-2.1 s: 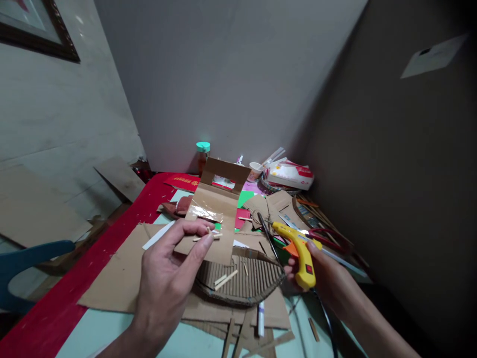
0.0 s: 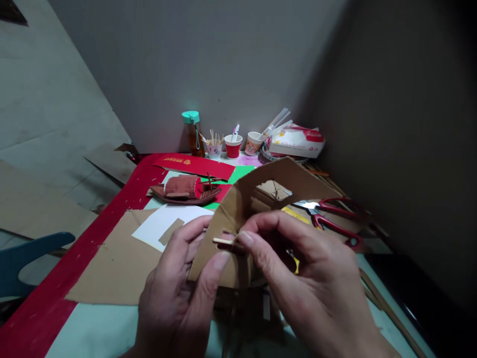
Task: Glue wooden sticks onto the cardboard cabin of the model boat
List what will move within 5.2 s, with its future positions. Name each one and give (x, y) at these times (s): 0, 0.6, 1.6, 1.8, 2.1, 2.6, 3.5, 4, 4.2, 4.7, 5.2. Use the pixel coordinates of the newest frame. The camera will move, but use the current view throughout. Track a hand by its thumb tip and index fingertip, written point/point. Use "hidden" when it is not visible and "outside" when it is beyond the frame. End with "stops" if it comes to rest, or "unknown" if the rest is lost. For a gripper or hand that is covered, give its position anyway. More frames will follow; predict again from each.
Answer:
cardboard cabin with window cutouts: (246, 214) (244, 214) (242, 223) (243, 220) (242, 218) (236, 218) (245, 224) (247, 222) (249, 226) (246, 226) (240, 231)
thin wooden stick: (226, 242) (227, 246) (232, 248) (230, 248) (228, 245) (227, 241) (234, 250) (234, 249) (234, 250) (231, 250) (223, 254)
left hand: (221, 241)/(210, 221) (214, 244)/(222, 232) (217, 237)/(217, 241) (216, 236)/(213, 239) (217, 234)/(212, 236) (216, 227)/(207, 232) (229, 235)/(223, 239) (239, 240)/(224, 232) (235, 239)/(226, 235) (240, 248)/(218, 222) (240, 254)/(209, 219)
right hand: (245, 229)/(242, 240) (248, 234)/(245, 245) (253, 238)/(248, 248) (250, 238)/(248, 251) (248, 237)/(249, 247) (247, 228)/(247, 215) (238, 231)/(229, 225) (239, 228)/(228, 216) (239, 229)/(229, 219) (238, 230)/(231, 227) (235, 238)/(222, 225)

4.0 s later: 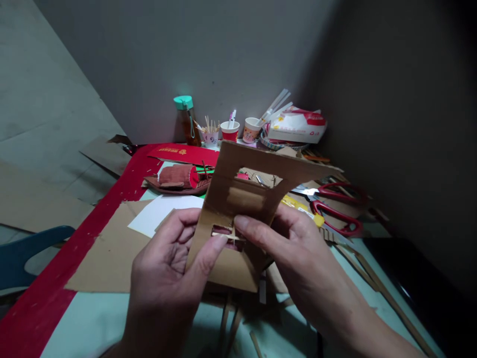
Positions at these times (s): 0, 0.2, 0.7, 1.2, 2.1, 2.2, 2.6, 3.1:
cardboard cabin with window cutouts: (240, 209) (242, 212) (238, 212) (232, 218) (228, 221) (228, 221) (225, 217) (217, 211)
thin wooden stick: (227, 237) (226, 237) (223, 238) (215, 242) (216, 245) (216, 245) (214, 240) (207, 233)
left hand: (231, 227)/(217, 220) (227, 226)/(219, 223) (232, 235)/(209, 209) (233, 241)/(201, 207) (232, 235)/(211, 218) (232, 233)/(209, 217) (230, 232)/(206, 217) (217, 219)/(200, 206)
right hand: (231, 215)/(220, 203) (231, 216)/(221, 205) (229, 217)/(223, 214) (226, 225)/(212, 212) (226, 222)/(212, 206) (221, 217)/(214, 194) (228, 211)/(213, 199) (315, 173)/(302, 177)

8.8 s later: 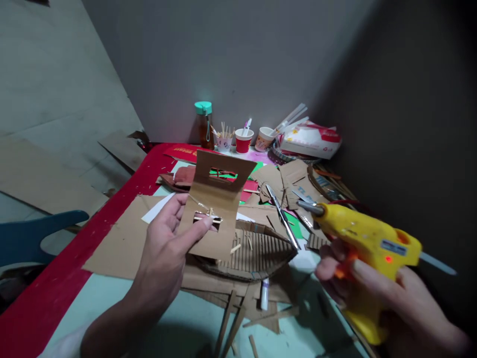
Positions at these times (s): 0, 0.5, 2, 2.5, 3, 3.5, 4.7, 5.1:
cardboard cabin with window cutouts: (216, 201) (221, 215) (240, 238) (244, 235) (245, 237) (245, 239) (236, 244) (245, 241)
yellow hot glue gun: (369, 254) (310, 241) (320, 243) stops
thin wooden stick: (208, 218) (210, 234) (231, 258) (234, 254) (240, 255) (239, 255) (215, 213) (226, 230)
left hand: (218, 213)/(203, 201) (224, 228)/(207, 204) (243, 255)/(234, 234) (248, 249)/(236, 231) (239, 241)/(236, 239) (235, 240)/(233, 253) (185, 232)/(217, 213) (202, 259)/(204, 215)
right hand: (340, 254)/(326, 263) (310, 224)/(293, 250) (238, 248)/(237, 227) (244, 244)/(242, 221) (249, 246)/(243, 224) (248, 244)/(245, 226) (284, 243)/(276, 226) (283, 228)/(272, 213)

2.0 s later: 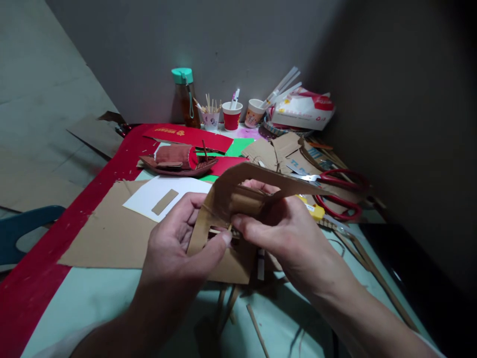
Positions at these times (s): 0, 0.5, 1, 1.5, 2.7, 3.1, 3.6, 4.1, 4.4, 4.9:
cardboard cabin with window cutouts: (231, 211) (235, 207) (237, 210) (237, 212) (226, 214) (236, 211) (258, 251) (226, 195) (220, 188) (225, 193)
thin wooden stick: (222, 233) (225, 229) (232, 229) (231, 229) (199, 182) (213, 202) (249, 248) (226, 198) (221, 191) (224, 196)
left hand: (235, 228)/(224, 208) (240, 221)/(227, 206) (231, 214)/(228, 214) (226, 214)/(225, 228) (165, 209)/(194, 170) (187, 236)/(177, 176) (214, 209)/(221, 215) (200, 198)/(195, 200) (195, 193)/(191, 198) (199, 206)/(191, 199)
right hand: (230, 221)/(227, 199) (236, 217)/(232, 192) (241, 218)/(234, 197) (240, 217)/(236, 198) (281, 208)/(271, 194) (278, 195)/(265, 183) (272, 187)/(252, 182) (311, 159)/(298, 172) (254, 200)/(252, 206) (275, 182)/(279, 138)

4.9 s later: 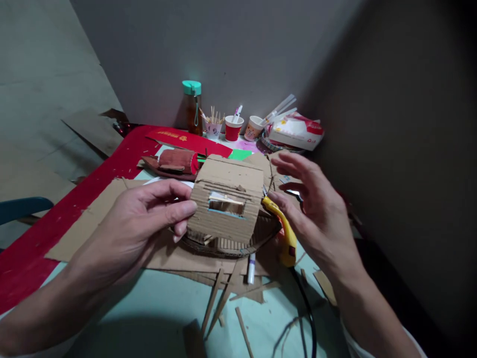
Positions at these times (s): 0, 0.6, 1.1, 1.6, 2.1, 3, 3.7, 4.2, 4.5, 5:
cardboard cabin with window cutouts: (227, 199) (230, 222) (229, 225) (228, 228) (224, 223) (228, 226) (226, 224) (226, 224) (229, 225) (230, 227)
thin wooden stick: (227, 201) (229, 230) (229, 233) (229, 231) (224, 232) (229, 234) (227, 235) (226, 235) (230, 239) (232, 243)
left hand: (204, 208)/(196, 201) (209, 229)/(205, 232) (208, 233)/(201, 240) (211, 245)/(200, 246) (207, 244)/(198, 243) (202, 237)/(199, 238) (195, 207)/(192, 199) (210, 203)/(206, 200) (208, 205)/(212, 197) (204, 207)/(209, 202)
right hand: (270, 193)/(277, 155) (260, 203)/(250, 199) (260, 203)/(245, 203) (257, 205)/(241, 210) (255, 203)/(241, 211) (257, 206)/(236, 199) (262, 216)/(251, 224) (261, 224)/(249, 236) (253, 228)/(238, 236) (255, 231)/(234, 233)

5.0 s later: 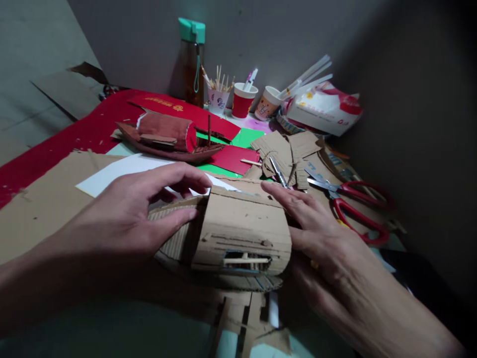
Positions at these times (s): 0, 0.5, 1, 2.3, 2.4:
cardboard cabin with window cutouts: (242, 234) (240, 235) (232, 230) (213, 250) (219, 249)
thin wooden stick: (246, 261) (242, 256) (232, 245) (208, 274) (214, 271)
left hand: (204, 201)/(211, 193) (204, 195)/(208, 184) (208, 195)/(210, 191) (210, 213)/(219, 207) (210, 215)/(223, 212)
right hand: (281, 242)/(247, 242) (294, 221)/(269, 227) (298, 208)/(278, 193) (269, 261)/(256, 277) (263, 255)/(249, 267)

